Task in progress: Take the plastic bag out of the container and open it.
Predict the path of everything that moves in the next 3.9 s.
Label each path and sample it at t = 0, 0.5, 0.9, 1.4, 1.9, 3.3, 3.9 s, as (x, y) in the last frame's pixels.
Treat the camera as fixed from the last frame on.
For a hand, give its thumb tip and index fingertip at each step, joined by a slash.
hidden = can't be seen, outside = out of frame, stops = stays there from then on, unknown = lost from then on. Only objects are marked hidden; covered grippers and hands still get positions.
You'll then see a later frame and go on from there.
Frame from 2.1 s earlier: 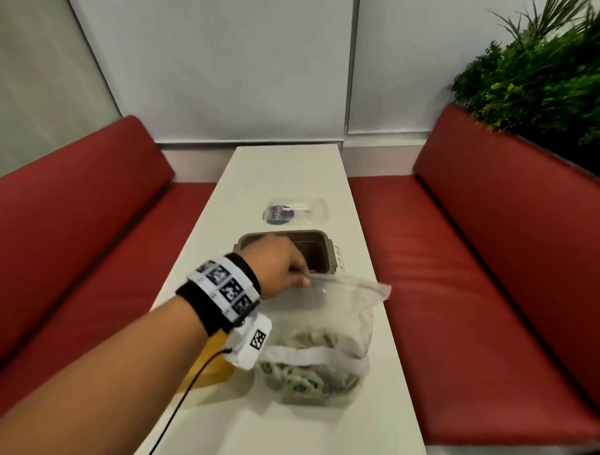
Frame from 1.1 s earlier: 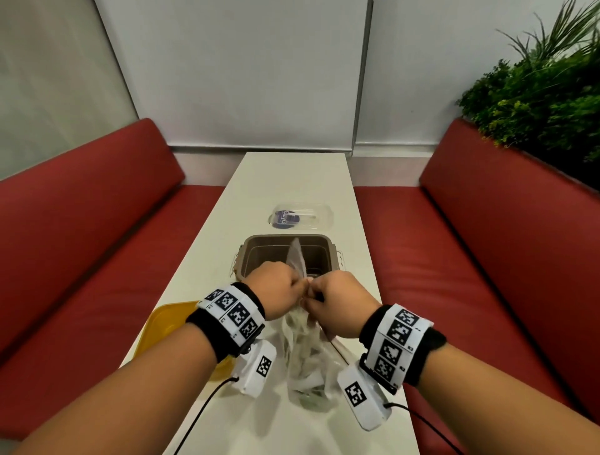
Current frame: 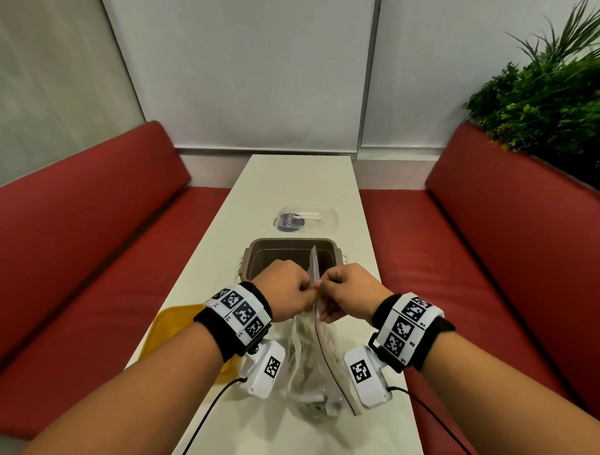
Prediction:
left hand: (318, 289)/(308, 306) (310, 290)/(302, 303) (300, 285)/(306, 289) (267, 312)/(281, 280) (303, 354)/(299, 325) (303, 380)/(302, 318) (314, 366)/(291, 329)
right hand: (319, 283)/(320, 296) (318, 291)/(324, 302) (331, 286)/(319, 290) (349, 329)/(342, 285) (323, 351)/(320, 319) (362, 359)/(333, 311) (349, 362)/(336, 313)

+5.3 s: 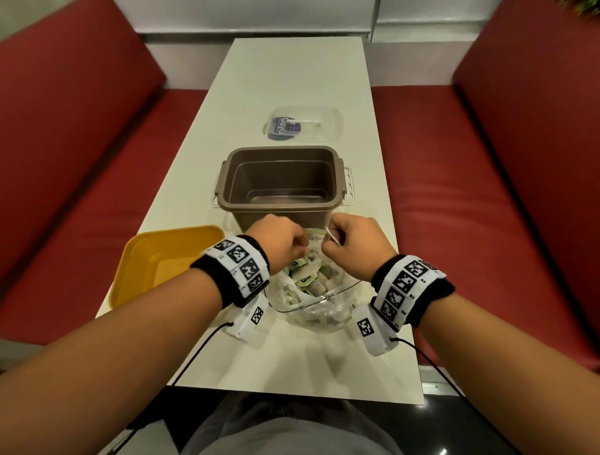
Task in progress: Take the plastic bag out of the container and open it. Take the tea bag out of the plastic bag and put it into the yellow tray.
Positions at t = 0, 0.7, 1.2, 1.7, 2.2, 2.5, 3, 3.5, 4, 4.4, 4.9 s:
clear zip plastic bag: (314, 286) (202, 245) (202, 245) (202, 245) (202, 245) (202, 245) (202, 245) (202, 245) (202, 245) (202, 245) (297, 273)
tea bag with green tag: hidden (295, 251) (240, 225) (196, 242) (217, 257) (197, 255) (197, 255) hidden hidden hidden hidden
tea bag with green tag: hidden hidden (267, 229) (251, 251) (237, 269) (230, 249) (211, 246) (219, 258) (224, 260) (222, 258) (219, 255)
left hand: (310, 249)/(307, 246) (291, 245)/(293, 244) (237, 216)/(240, 217) (189, 236)/(186, 236) (214, 247)/(206, 243) (213, 236)/(216, 234) (206, 234)/(211, 235) (208, 247)/(204, 246) (219, 269)/(206, 272) (225, 245)/(213, 245) (288, 305)/(296, 236)
right hand: (327, 243)/(340, 243) (303, 262)/(302, 242) (239, 235)/(253, 239) (215, 252)/(225, 236) (226, 275)/(233, 259) (223, 253)/(224, 254) (206, 256)/(212, 255) (232, 270)/(232, 251) (231, 272)/(231, 252) (249, 241)/(251, 228) (345, 299)/(347, 251)

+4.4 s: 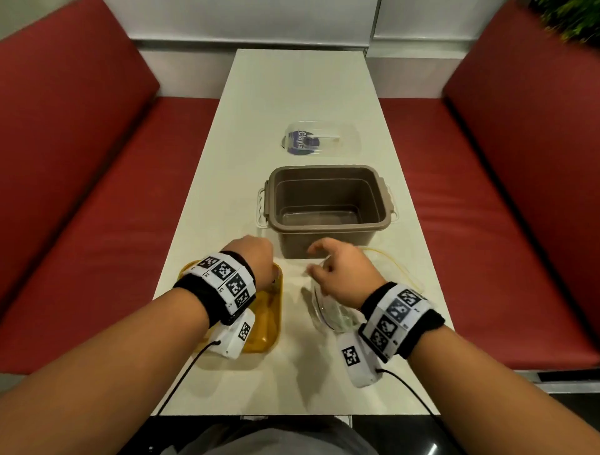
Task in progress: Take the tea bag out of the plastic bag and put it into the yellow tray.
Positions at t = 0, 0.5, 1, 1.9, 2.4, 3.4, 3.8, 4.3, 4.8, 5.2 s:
clear zip plastic bag: (339, 310) (388, 300) (381, 307) (371, 304) (368, 276) stops
tea bag with green tag: hidden hidden hidden (348, 290) (360, 276) (289, 263) (267, 284) (270, 288) (268, 281) (266, 283)
tea bag with green tag: hidden hidden hidden hidden (380, 267) (318, 265) (292, 272) (291, 276) (296, 271) (294, 259)
left hand: (277, 267)/(264, 267) (345, 325)/(342, 255) (352, 338)/(328, 270) (344, 285)/(343, 283) (357, 264)/(358, 263) (284, 251)/(286, 254) (256, 280)/(260, 282) (271, 310)/(254, 301) (282, 296)/(253, 295) (279, 266)/(279, 261)
right hand: (310, 264)/(308, 250) (400, 316)/(393, 268) (389, 306)/(383, 271) (368, 326)/(368, 259) (357, 280)/(374, 276) (296, 271)/(300, 265) (280, 282)/(283, 268) (282, 290)/(283, 269) (281, 283)/(291, 267) (273, 266)/(292, 261)

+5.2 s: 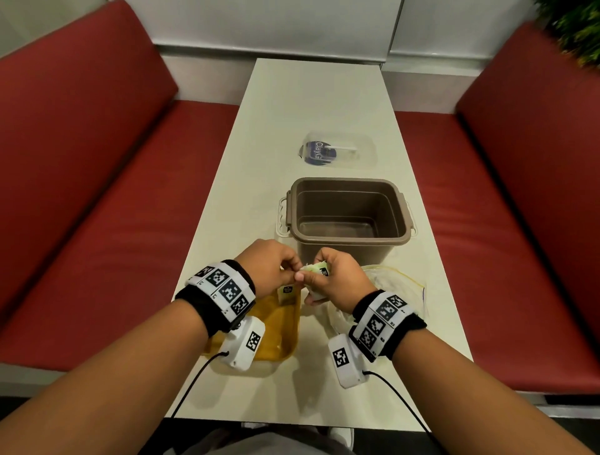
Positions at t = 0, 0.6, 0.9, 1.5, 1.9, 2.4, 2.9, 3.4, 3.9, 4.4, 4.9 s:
clear zip plastic bag: (394, 289) (394, 289) (394, 289) (394, 289) (394, 289) (394, 289) (394, 289) (394, 289) (394, 289) (383, 316) (402, 306)
tea bag with green tag: (316, 270) (293, 269) (287, 276) (286, 294) (288, 292) (286, 296) (286, 296) hidden hidden hidden hidden
tea bag with green tag: hidden (319, 269) (307, 276) (308, 288) (308, 287) (306, 276) (295, 278) (286, 297) (286, 296) (291, 296) (296, 296)
left hand: (301, 276)/(301, 271) (283, 266)/(283, 264) (276, 270)/(276, 272) (285, 320)/(271, 309) (290, 305)/(278, 302) (297, 271)/(298, 266) (293, 273)/(293, 271) (279, 294)/(272, 294) (297, 306)/(282, 304) (358, 287)/(357, 281) (348, 287)/(365, 268)
right hand: (295, 276)/(314, 271) (295, 279)/(302, 264) (295, 282)/(293, 275) (297, 296)/(297, 268) (296, 297)/(296, 275) (299, 285)/(302, 282) (286, 288)/(293, 284) (297, 301)/(295, 269) (298, 303)/(294, 273) (390, 282)/(394, 276) (429, 287)/(420, 274)

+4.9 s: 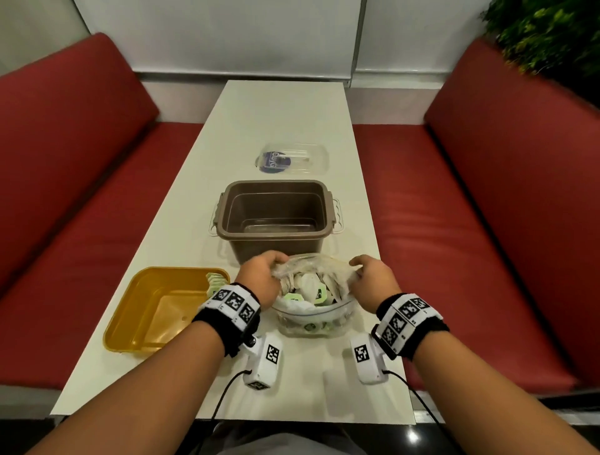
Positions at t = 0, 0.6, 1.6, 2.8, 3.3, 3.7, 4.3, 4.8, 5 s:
clear zip plastic bag: (314, 295) (309, 314) (316, 302) (313, 293) (310, 299) (312, 301) (315, 307) stops
left hand: (271, 280)/(289, 262) (287, 273)/(282, 285) (303, 325)/(290, 259) (278, 311)/(284, 274) (290, 296)/(281, 280) (285, 329)/(286, 267) (294, 330)/(290, 275) (302, 341)/(289, 261) (304, 344)/(287, 274)
right hand: (355, 279)/(348, 267) (348, 298)/(352, 296) (350, 310)/(349, 287) (353, 285)/(337, 276) (354, 285)/(335, 286) (336, 286)/(334, 267) (330, 328)/(335, 276) (331, 336)/(332, 267) (331, 342)/(332, 271)

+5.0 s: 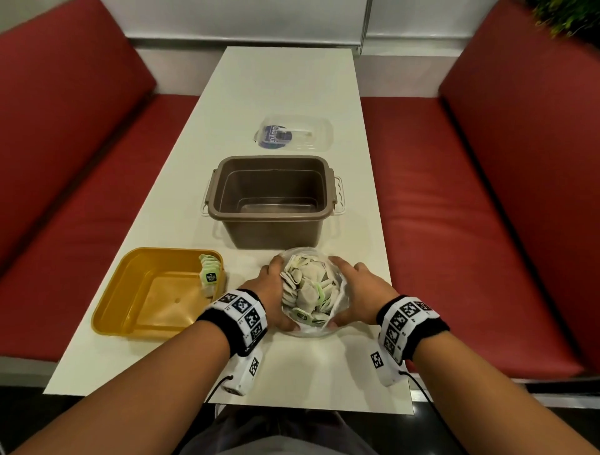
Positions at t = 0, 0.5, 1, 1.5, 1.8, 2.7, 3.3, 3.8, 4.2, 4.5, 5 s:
clear zip plastic bag: (312, 291) (309, 288) (304, 289) (297, 279) stops
tea bag with green tag: hidden hidden hidden hidden (298, 275) (189, 255) (187, 269) (209, 282) (216, 282) (218, 282) hidden
tea bag with green tag: hidden hidden hidden hidden hidden (219, 238) (218, 264) (230, 283) (231, 283) (230, 282) (206, 265)
left hand: (299, 331)/(283, 257) (289, 310)/(284, 260) (289, 302)/(292, 251) (302, 276)/(309, 265) (290, 264)/(300, 262) (187, 241)/(198, 240) (178, 263)/(190, 257) (205, 291)/(203, 284) (216, 290)/(203, 279) (213, 285)/(208, 277) (202, 264)/(206, 248)
right hand: (328, 328)/(331, 255) (329, 312)/(335, 247) (318, 329)/(328, 258) (301, 286)/(317, 277) (303, 271)/(316, 281) (208, 249)/(199, 243) (204, 273)/(202, 269) (217, 284)/(222, 254) (216, 284)/(219, 255) (215, 283)/(222, 255) (207, 278)/(209, 248)

